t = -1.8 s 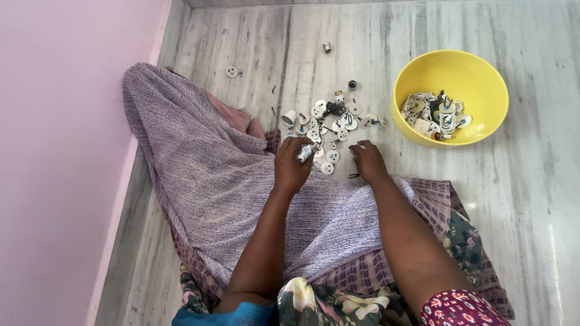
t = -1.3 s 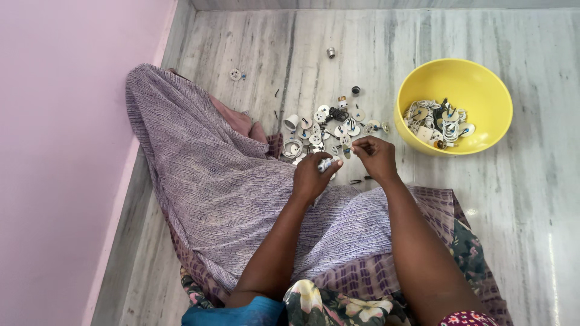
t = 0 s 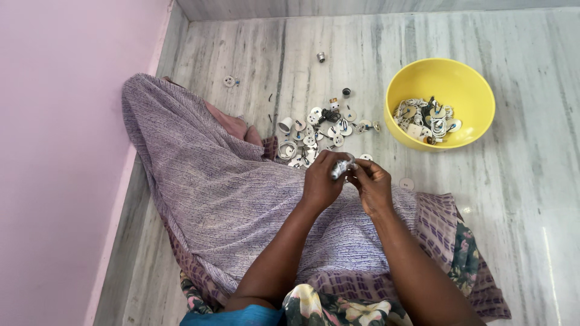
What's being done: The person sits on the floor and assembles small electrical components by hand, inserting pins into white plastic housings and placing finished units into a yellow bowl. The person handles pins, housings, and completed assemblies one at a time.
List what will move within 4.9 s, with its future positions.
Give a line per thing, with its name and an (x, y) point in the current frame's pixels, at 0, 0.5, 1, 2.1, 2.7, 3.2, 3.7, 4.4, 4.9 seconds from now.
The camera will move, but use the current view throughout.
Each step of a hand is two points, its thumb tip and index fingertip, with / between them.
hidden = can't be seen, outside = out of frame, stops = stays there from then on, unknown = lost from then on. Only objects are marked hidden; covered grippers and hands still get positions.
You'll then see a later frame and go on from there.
small silver glue tube: (340, 169) (336, 165) (327, 160) (331, 166) (325, 160) (330, 166) (329, 166) (325, 165) (321, 164)
round plastic disc with wire and pins: (350, 162) (347, 162) (339, 158) (343, 157) (337, 159) (340, 162) (339, 160) (336, 159) (334, 159)
left hand: (345, 174)/(345, 159) (342, 168)/(341, 156) (331, 162)/(332, 149) (337, 168)/(335, 155) (334, 158)/(330, 148) (332, 170)/(333, 155) (331, 170)/(333, 155) (329, 167)/(328, 154) (326, 167)/(325, 152)
right hand: (355, 167)/(354, 161) (351, 163)/(349, 157) (347, 162)/(346, 156) (350, 158)/(348, 155) (344, 162)/(341, 160) (346, 161)/(343, 158) (347, 160)/(344, 157) (344, 164)/(341, 158) (340, 169)/(340, 154)

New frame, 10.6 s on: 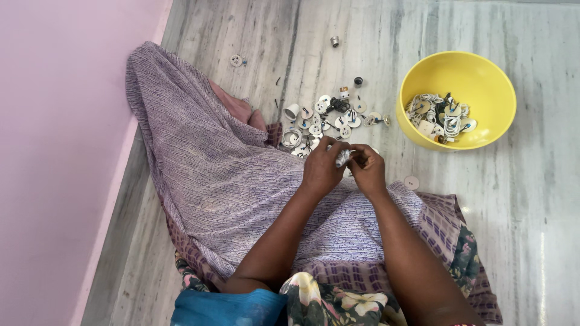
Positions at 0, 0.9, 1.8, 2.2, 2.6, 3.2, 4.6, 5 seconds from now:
small silver glue tube: (343, 158) (326, 153) (325, 152) (332, 155) (330, 153) (337, 159) (331, 157) (329, 157)
round plastic disc with wire and pins: (350, 153) (338, 150) stops
left hand: (346, 163)/(347, 146) (327, 156)/(334, 142) (327, 158)/(328, 141) (331, 162)/(334, 146) (331, 159)/(333, 143) (333, 166)/(338, 149) (335, 163)/(332, 148) (336, 161)/(331, 147)

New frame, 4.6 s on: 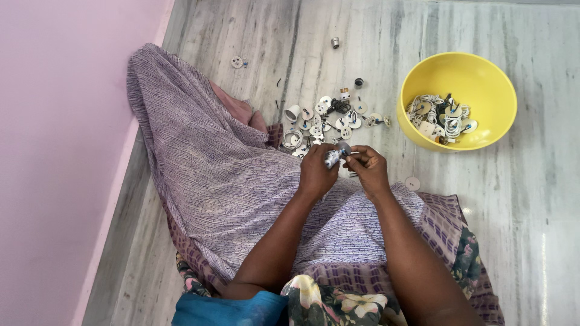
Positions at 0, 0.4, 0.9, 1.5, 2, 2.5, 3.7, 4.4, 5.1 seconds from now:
small silver glue tube: (333, 158) (330, 159) (329, 158) (324, 155) (324, 154) (326, 156) (321, 156) (316, 156) (344, 165)
round plastic disc with wire and pins: (343, 149) (342, 150) (343, 153) (338, 153) (338, 154) (339, 154) hidden (365, 145) (357, 155)
white plastic cover disc: (374, 153) (374, 153) (374, 153) (374, 153) (374, 153) (374, 153) hidden (365, 145) (357, 155)
left hand: (336, 164)/(333, 149) (337, 162)/(332, 149) (336, 160)/(330, 148) (330, 157)/(325, 146) (328, 158)/(327, 143) (329, 160)/(329, 145) (326, 159)/(327, 146) (323, 159)/(323, 146) (349, 169)/(348, 155)
right hand: (347, 159)/(349, 149) (346, 160)/(348, 150) (346, 161)/(348, 151) (343, 163)/(344, 153) (343, 162)/(344, 153) (344, 164)/(346, 154) (373, 165)/(368, 156) (367, 148)/(364, 143) (359, 158)/(362, 154)

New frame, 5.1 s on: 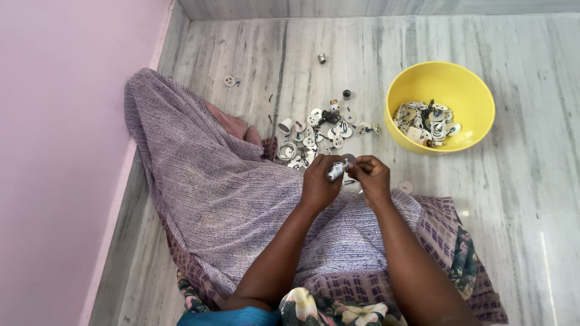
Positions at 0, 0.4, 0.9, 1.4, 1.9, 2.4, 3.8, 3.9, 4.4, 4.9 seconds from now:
left hand: (341, 175)/(340, 162) (336, 169)/(333, 155) (339, 168)/(336, 155) (336, 168)/(333, 154) (331, 171)/(329, 156) (332, 170)/(333, 156) (340, 170)/(337, 155) (337, 170)/(336, 154) (339, 173)/(341, 158) (341, 177)/(344, 159)
right hand: (351, 165)/(354, 160) (341, 171)/(343, 167) (343, 170)/(342, 157) (342, 169)/(342, 156) (341, 168)/(339, 156) (347, 165)/(341, 154) (347, 167)/(342, 156) (346, 168)/(341, 157) (346, 168)/(342, 156) (350, 167)/(346, 154)

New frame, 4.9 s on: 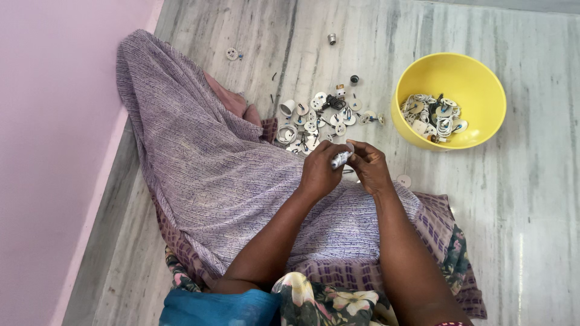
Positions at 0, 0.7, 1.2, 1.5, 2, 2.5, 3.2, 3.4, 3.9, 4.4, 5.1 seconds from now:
small silver glue tube: (340, 159) (333, 156) (336, 156) (343, 158) (340, 156) (338, 159) (335, 159) (329, 154) (309, 144) (297, 143) (327, 157)
round plastic disc with wire and pins: (350, 149) (347, 154) (349, 154) (352, 147) (349, 153) (348, 150) (348, 147) (411, 128) (415, 114) hidden hidden
white plastic cover disc: (350, 149) (347, 154) (349, 154) (352, 147) (349, 153) (348, 150) (348, 147) (411, 128) (415, 114) hidden hidden
left hand: (341, 166)/(347, 148) (335, 161)/(339, 146) (337, 163)/(340, 146) (344, 164)/(348, 148) (343, 163)/(346, 146) (341, 166)/(344, 150) (336, 166)/(341, 152) (332, 161)/(336, 147) (314, 148)/(317, 135) (306, 146)/(307, 133) (336, 163)/(336, 148)
right hand: (351, 157)/(348, 143) (349, 159)/(347, 144) (351, 157)/(349, 143) (352, 155)/(352, 140) (347, 161)/(348, 148) (349, 158)/(350, 144) (351, 151)/(351, 139) (410, 133)/(421, 123) (350, 156)/(352, 136) (335, 171)/(326, 164) (341, 169)/(347, 144)

